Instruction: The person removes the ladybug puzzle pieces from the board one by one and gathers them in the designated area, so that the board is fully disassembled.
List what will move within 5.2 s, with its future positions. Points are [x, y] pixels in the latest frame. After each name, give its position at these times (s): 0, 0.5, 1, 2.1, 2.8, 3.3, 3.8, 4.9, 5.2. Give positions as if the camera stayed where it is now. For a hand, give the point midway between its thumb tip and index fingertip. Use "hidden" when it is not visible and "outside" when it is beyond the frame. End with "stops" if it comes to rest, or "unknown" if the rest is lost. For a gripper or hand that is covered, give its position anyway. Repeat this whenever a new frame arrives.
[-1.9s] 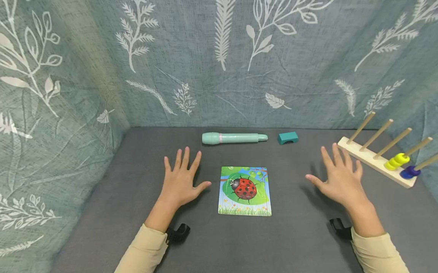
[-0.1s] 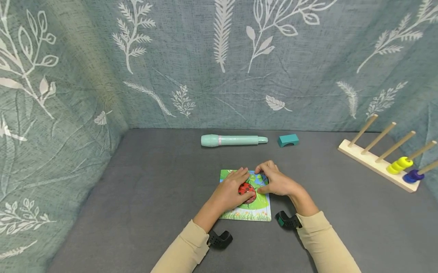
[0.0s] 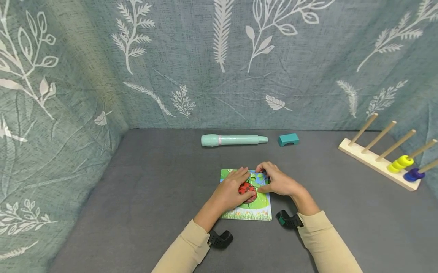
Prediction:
blue and green corner puzzle piece: [258, 179] [258, 179] [259, 178] [317, 171] [341, 171] stops
right hand: [247, 180] [248, 179] [249, 177] [306, 167] [330, 167] [331, 166] [317, 160] [240, 176] [239, 177]

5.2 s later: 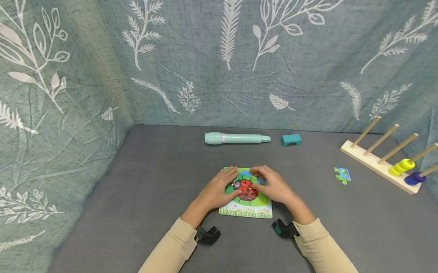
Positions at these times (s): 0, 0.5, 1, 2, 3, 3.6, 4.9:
blue, green and red edge puzzle piece: [246, 175] [246, 175] [247, 174] [250, 173] [305, 165] [318, 170] hidden
right hand: [241, 176] [239, 175] [238, 176] [241, 173] [296, 164] [309, 169] [284, 163]

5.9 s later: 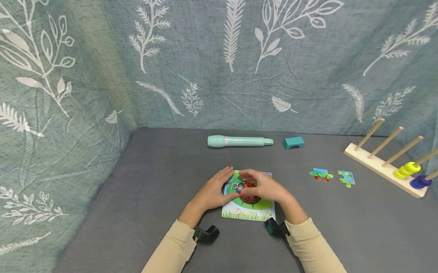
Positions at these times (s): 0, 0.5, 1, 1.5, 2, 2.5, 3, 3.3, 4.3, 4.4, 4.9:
green corner puzzle piece with antennae: [235, 177] [235, 177] [235, 178] [236, 178] [239, 176] [272, 168] [296, 169] stops
right hand: [231, 180] [229, 179] [229, 177] [229, 177] [234, 174] [264, 166] [288, 166] [291, 168] [280, 166] [273, 171] [255, 188]

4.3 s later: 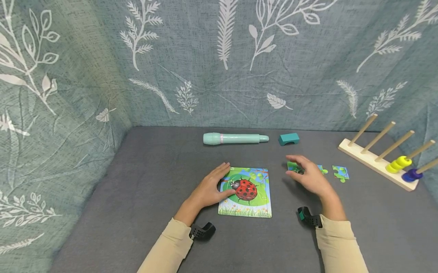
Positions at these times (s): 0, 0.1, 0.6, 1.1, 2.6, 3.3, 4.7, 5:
red and lime edge puzzle piece: [258, 191] [258, 191] [258, 191] [259, 189] [326, 181] [344, 192] stops
left hand: [224, 178] [227, 179] [241, 194] [240, 193] unknown
right hand: [275, 164] [269, 169] [251, 186] [251, 188] [318, 179] [336, 190] [291, 177] [263, 183]

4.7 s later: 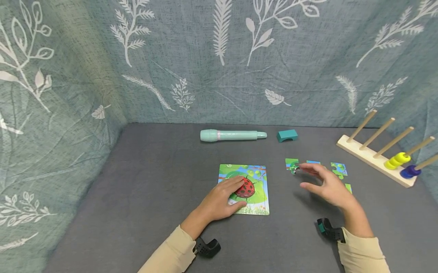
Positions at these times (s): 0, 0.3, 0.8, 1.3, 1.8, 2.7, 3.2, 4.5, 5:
red black-spotted puzzle piece: [244, 189] [244, 189] [244, 189] [243, 188] [243, 187] [246, 183] [272, 179] [318, 185] [317, 185]
right hand: [288, 174] [261, 180] [235, 186] [236, 187] [236, 187] [241, 180] [264, 178] [309, 185] [307, 180]

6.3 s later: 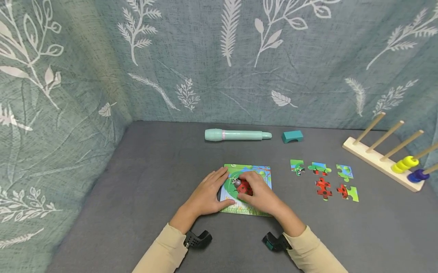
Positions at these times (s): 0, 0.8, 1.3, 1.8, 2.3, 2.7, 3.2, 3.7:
green ladybug-head edge puzzle piece: [232, 187] [232, 187] [233, 186] [243, 181] [276, 181] [298, 183] [299, 185] [295, 189]
right hand: [229, 184] [227, 186] [228, 185] [238, 180] [269, 180] [290, 181] [292, 183] [270, 190]

